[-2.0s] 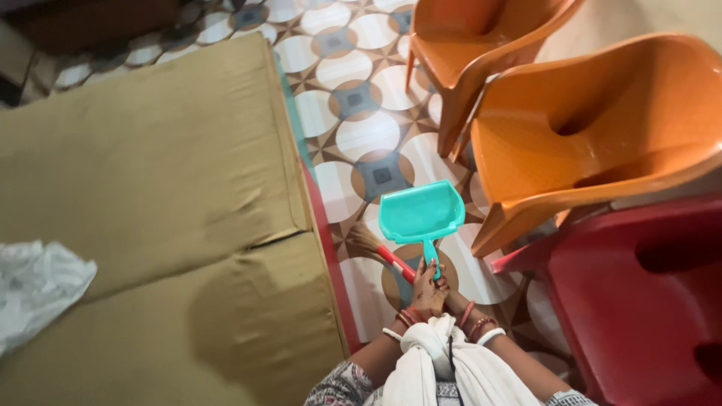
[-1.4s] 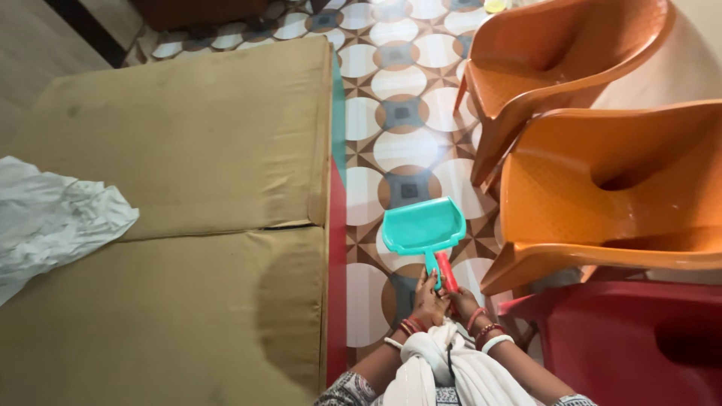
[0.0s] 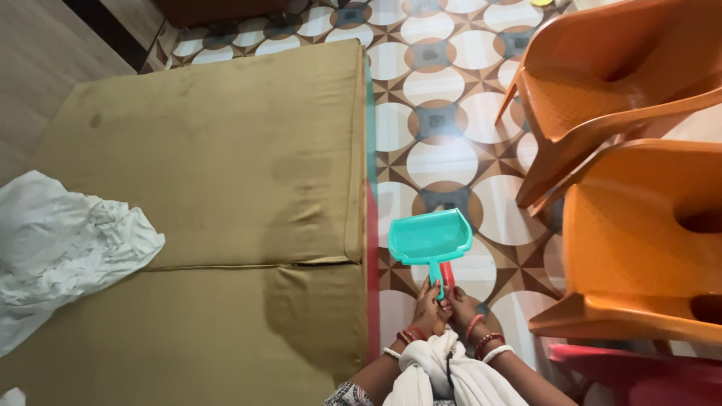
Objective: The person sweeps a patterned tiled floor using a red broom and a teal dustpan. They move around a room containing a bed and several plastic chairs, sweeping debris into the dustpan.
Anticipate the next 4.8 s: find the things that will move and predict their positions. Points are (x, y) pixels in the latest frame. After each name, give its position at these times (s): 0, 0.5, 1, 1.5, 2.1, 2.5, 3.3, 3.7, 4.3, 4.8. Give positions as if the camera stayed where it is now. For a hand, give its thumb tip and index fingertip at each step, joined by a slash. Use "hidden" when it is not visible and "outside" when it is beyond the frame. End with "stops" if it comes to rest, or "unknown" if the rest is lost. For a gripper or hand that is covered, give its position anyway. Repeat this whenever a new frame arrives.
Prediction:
teal plastic dustpan: (430, 240) (406, 230) (416, 210) (413, 204) (395, 171) (390, 157) (373, 127) (385, 118) (386, 105) (377, 87)
red-handled broom: (446, 271) (422, 265) (457, 224) (412, 235) (419, 193) (408, 177) (391, 148) (397, 148) (404, 125) (373, 119)
left hand: (438, 281)/(438, 273) (417, 267)/(417, 262) (432, 245)/(431, 239) (425, 234)/(425, 229) (399, 202)/(402, 199) (393, 185)/(393, 179) (378, 151)/(380, 150) (391, 142)/(393, 141) (390, 128)/(392, 129) (377, 107)/(380, 109)
right hand: (441, 288)/(438, 284) (425, 276)/(425, 268) (447, 255)/(438, 249) (428, 251)/(419, 242) (405, 205)/(402, 209) (398, 193)/(393, 195) (382, 157)/(379, 159) (396, 153)/(392, 155) (398, 135)/(393, 136) (381, 130)/(380, 131)

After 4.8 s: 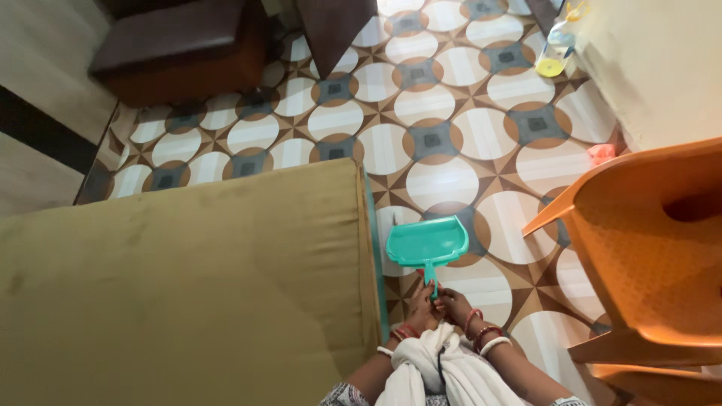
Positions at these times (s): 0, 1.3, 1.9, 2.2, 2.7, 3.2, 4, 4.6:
teal plastic dustpan: (428, 245) (427, 193) (428, 175) (434, 159) (424, 139) (408, 124) (407, 108) (423, 90)
red-handled broom: (420, 272) (441, 216) (456, 187) (449, 197) (446, 162) (406, 172) (423, 142) (415, 139)
left hand: (432, 277)/(436, 278) (435, 219)/(436, 217) (437, 204)/(438, 200) (442, 183)/(445, 182) (429, 166)/(431, 166) (413, 151)/(413, 150) (412, 134)/(414, 132) (431, 109)/(432, 110)
right hand: (434, 293)/(430, 287) (443, 226)/(439, 227) (447, 204)/(439, 204) (446, 199)/(442, 200) (441, 171)/(437, 170) (422, 186)/(419, 178) (417, 149)/(416, 156) (434, 151)/(431, 148)

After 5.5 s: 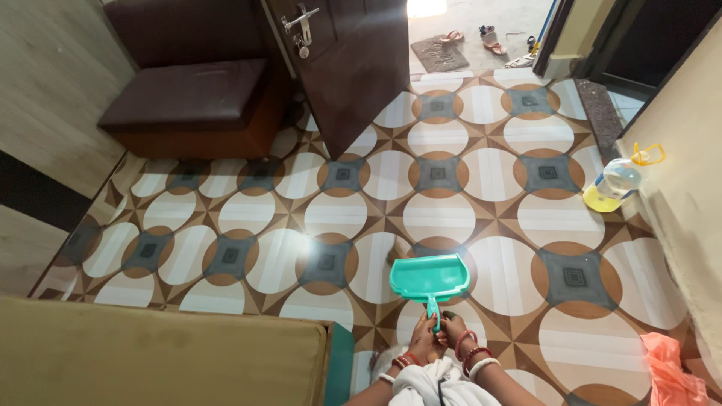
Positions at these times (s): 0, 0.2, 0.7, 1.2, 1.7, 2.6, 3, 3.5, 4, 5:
teal plastic dustpan: (430, 280) (425, 268) (424, 248) (411, 234) (407, 216) (423, 180) (419, 167) (413, 159) (401, 156) (394, 153)
red-handled broom: (438, 309) (438, 303) (442, 271) (407, 265) (425, 248) (437, 215) (436, 190) (405, 184) (424, 172) (410, 183)
left hand: (436, 309)/(439, 308) (432, 301)/(433, 296) (427, 276)/(429, 276) (413, 261)/(414, 260) (411, 245)/(412, 245) (431, 208)/(431, 206) (425, 191)/(427, 194) (415, 183)/(415, 182) (400, 182)/(401, 181) (394, 177)/(393, 177)
right hand: (432, 312)/(430, 311) (436, 304)/(433, 304) (427, 282)/(436, 276) (414, 282)/(417, 274) (421, 266)/(424, 254) (441, 227)/(440, 222) (433, 202)/(432, 194) (416, 193)/(413, 193) (411, 186)/(409, 181) (408, 199)/(416, 193)

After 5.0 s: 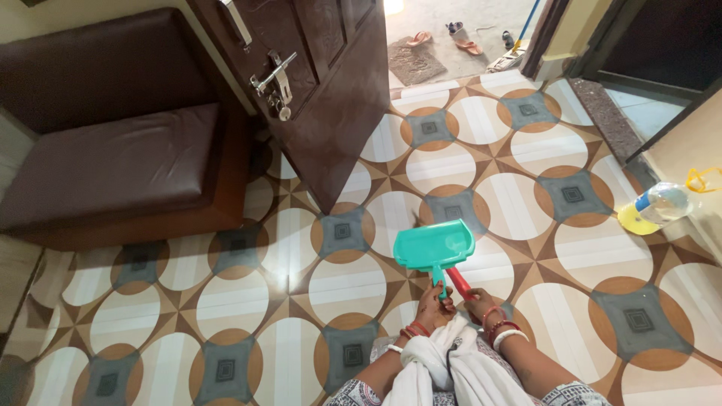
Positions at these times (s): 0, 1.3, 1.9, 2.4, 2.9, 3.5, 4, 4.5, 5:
teal plastic dustpan: (434, 247) (421, 173) (416, 155) (415, 137) (408, 103) (408, 111) (428, 87) (445, 78) (447, 71)
red-handled broom: (455, 275) (452, 192) (429, 175) (431, 162) (424, 135) (407, 142) (447, 115) (452, 102) (439, 102)
left hand: (443, 280)/(441, 280) (431, 197)/(431, 197) (427, 176)/(427, 176) (422, 161)/(421, 158) (409, 139)/(411, 136) (414, 137)/(414, 136) (436, 113)/(434, 114) (450, 101)/(452, 97) (448, 92)/(449, 88)
right hand: (460, 299)/(463, 286) (453, 205)/(449, 200) (432, 183)/(427, 181) (439, 168)/(435, 167) (418, 144)/(414, 143) (419, 147)/(416, 147) (453, 124)/(452, 123) (447, 110)/(443, 112) (452, 112)/(450, 112)

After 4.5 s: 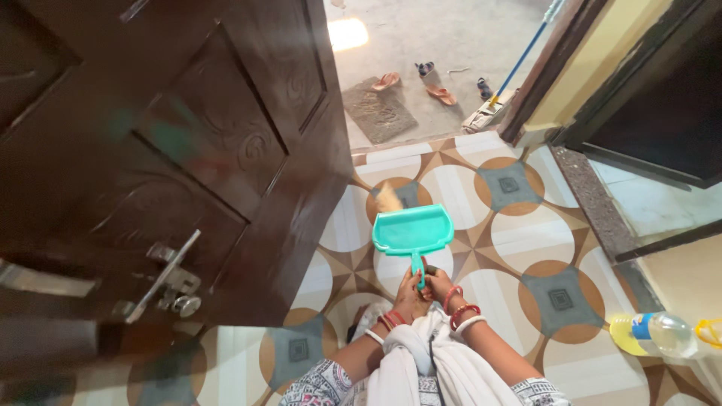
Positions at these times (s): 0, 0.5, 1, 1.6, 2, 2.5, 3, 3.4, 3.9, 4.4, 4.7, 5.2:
teal plastic dustpan: (413, 232) (415, 216) (430, 221) (457, 254) (485, 281) (511, 307) (567, 321) (606, 372) outside outside outside outside
red-handled broom: (422, 259) (406, 243) (434, 249) (451, 292) (493, 329) (492, 352) (557, 371) outside outside outside outside outside
left hand: (420, 269)/(422, 259) (416, 248)/(418, 241) (424, 255)/(428, 249) (435, 285)/(437, 280) (451, 306)/(453, 304) (477, 321)/(477, 322) (522, 335)/(523, 337) (542, 377)/(549, 377) outside outside outside outside
right hand: (416, 272)/(411, 270) (421, 261)/(420, 258) (422, 258)/(418, 255) (442, 306)/(445, 299) (467, 332)/(481, 334) (480, 338)/(471, 335) (545, 372)/(551, 373) (557, 404)/outside outside outside outside outside

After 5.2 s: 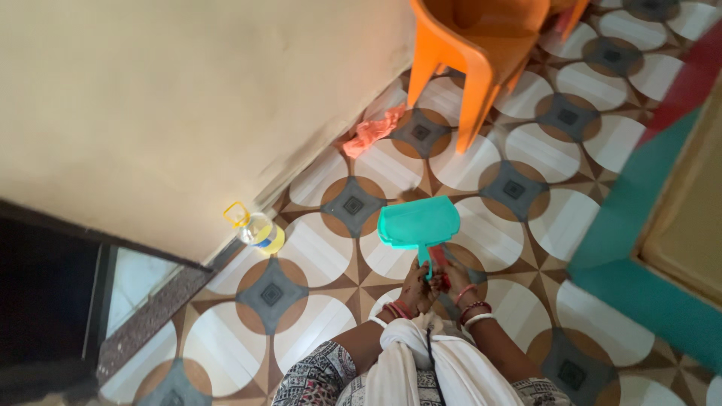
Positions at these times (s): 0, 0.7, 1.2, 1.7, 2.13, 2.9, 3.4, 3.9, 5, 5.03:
teal plastic dustpan: (419, 224) (455, 237) (470, 231) (484, 239) (518, 228) (504, 232) (528, 218) (508, 225) (510, 213) (510, 214)
red-handled broom: (437, 256) (456, 276) (498, 270) (490, 278) (515, 278) (511, 275) (566, 277) (510, 267) stops
left hand: (427, 263)/(428, 255) (448, 280)/(451, 276) (458, 278)/(458, 273) (474, 283)/(475, 277) (497, 271)/(500, 268) (492, 275)/(494, 272) (520, 259)/(519, 260) (500, 263)/(501, 261) (493, 249)/(493, 249) (494, 250)/(494, 249)
right hand: (435, 264)/(434, 261) (449, 282)/(443, 276) (484, 282)/(486, 281) (485, 285)/(482, 282) (508, 293)/(511, 291) (507, 285)/(507, 270) (543, 276)/(548, 279) (499, 272)/(494, 268) (506, 263)/(502, 263) (508, 263)/(505, 262)

